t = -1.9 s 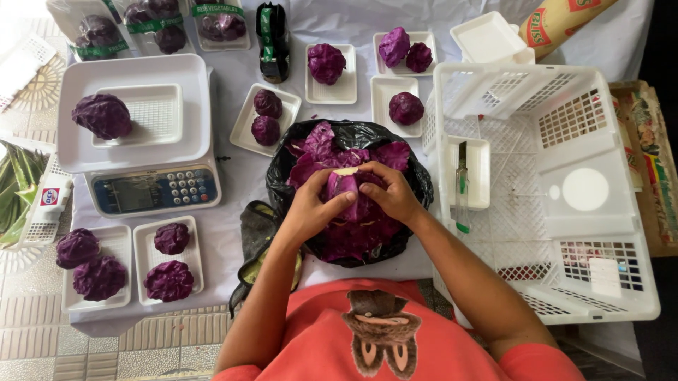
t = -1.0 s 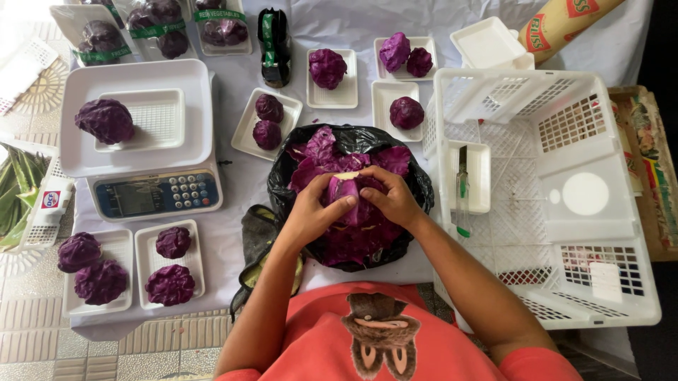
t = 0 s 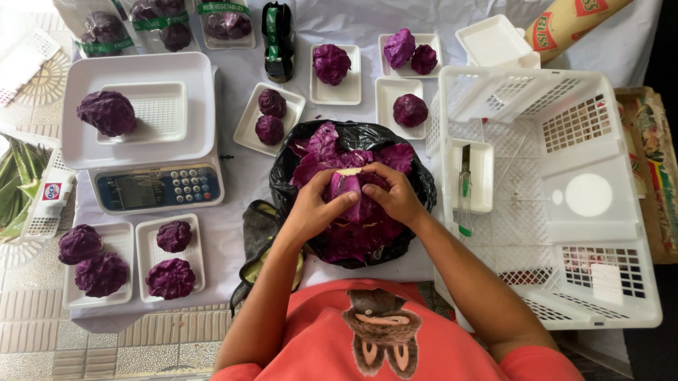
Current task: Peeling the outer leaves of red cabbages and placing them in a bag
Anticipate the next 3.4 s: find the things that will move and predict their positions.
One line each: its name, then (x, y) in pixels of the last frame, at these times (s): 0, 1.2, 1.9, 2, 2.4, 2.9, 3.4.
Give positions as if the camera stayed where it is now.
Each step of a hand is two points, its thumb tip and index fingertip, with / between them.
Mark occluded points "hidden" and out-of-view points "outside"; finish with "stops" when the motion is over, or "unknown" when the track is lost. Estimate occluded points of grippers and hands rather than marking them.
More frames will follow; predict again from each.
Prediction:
left hand: (355, 197)/(346, 174) (354, 196)/(346, 173) (355, 196)/(345, 172) (354, 196)/(345, 173) (354, 196)/(345, 172) (361, 192)/(348, 162) (373, 207)/(346, 168)
right hand: (363, 184)/(357, 172) (361, 184)/(357, 171) (361, 184)/(357, 172) (361, 184)/(358, 172) (360, 185)/(356, 172) (365, 176)/(361, 164) (378, 169)/(374, 158)

